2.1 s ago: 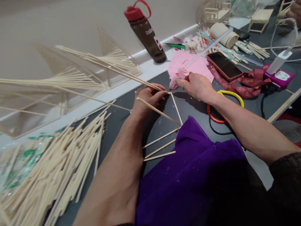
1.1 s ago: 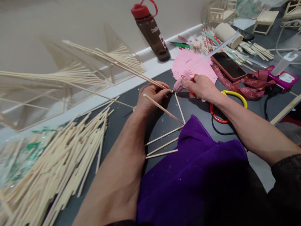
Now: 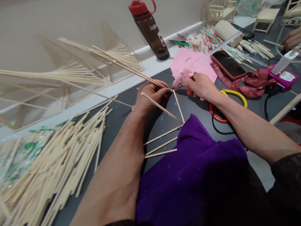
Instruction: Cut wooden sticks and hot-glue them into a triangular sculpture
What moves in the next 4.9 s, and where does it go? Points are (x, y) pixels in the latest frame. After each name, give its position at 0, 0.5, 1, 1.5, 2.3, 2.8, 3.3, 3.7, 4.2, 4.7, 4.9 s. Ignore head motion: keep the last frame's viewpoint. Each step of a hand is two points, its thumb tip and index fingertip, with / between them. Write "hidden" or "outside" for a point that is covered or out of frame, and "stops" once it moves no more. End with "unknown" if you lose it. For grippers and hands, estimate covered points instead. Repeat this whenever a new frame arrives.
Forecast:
pink hot glue gun: (184, 74) (186, 70) (184, 74) (183, 75) (184, 75) (183, 73) (183, 75) (185, 74) (193, 71) (199, 68) (199, 69)
pair of long wooden sticks: (132, 69) (132, 69) (132, 69) (132, 68) (131, 68) (131, 68) (131, 67) (133, 68) (136, 69) (139, 69) (141, 70)

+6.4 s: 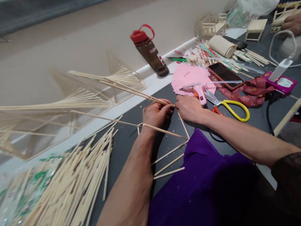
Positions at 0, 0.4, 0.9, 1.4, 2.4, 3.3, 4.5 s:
pair of long wooden sticks: (138, 93) (142, 92) (141, 90) (141, 92) (142, 92) (141, 92) (144, 92)

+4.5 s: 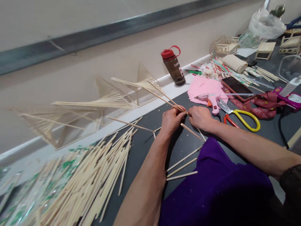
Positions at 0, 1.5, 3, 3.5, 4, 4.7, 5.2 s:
pair of long wooden sticks: (166, 98) (168, 95) (163, 103) (165, 97) (163, 94) (166, 92) (167, 91)
right hand: (192, 117)/(190, 116) (192, 116)/(190, 115) (192, 114)/(191, 115) (185, 112)/(182, 105) (179, 106)/(174, 106) (181, 104)/(177, 106) (182, 104)/(178, 105)

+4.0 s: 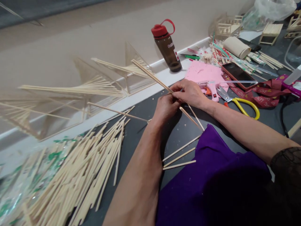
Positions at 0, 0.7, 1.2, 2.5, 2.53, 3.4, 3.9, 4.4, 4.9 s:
pair of long wooden sticks: (156, 80) (159, 77) (161, 76) (160, 75) (160, 75) (156, 77) (157, 78) (155, 77) (151, 81)
right hand: (175, 94)/(169, 94) (177, 92)/(172, 93) (178, 92)/(174, 93) (178, 92)/(174, 93) (178, 92)/(174, 93) (186, 98)/(181, 98) (190, 99)/(185, 100) stops

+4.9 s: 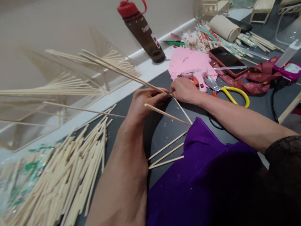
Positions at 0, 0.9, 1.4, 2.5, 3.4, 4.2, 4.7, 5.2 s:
pink hot glue gun: (198, 77) (198, 77) (198, 77) (198, 77) (198, 77) (197, 75) (197, 75) (193, 55)
pair of long wooden sticks: (126, 73) (126, 73) (131, 72) (140, 76) (142, 75) (140, 73) stops
right hand: (177, 92)/(172, 93) (176, 92)/(172, 93) (173, 90)/(171, 92) (206, 77)/(209, 78) (198, 78)/(206, 80) (198, 79)/(205, 79) (200, 86)/(205, 82) (197, 63)/(199, 70)

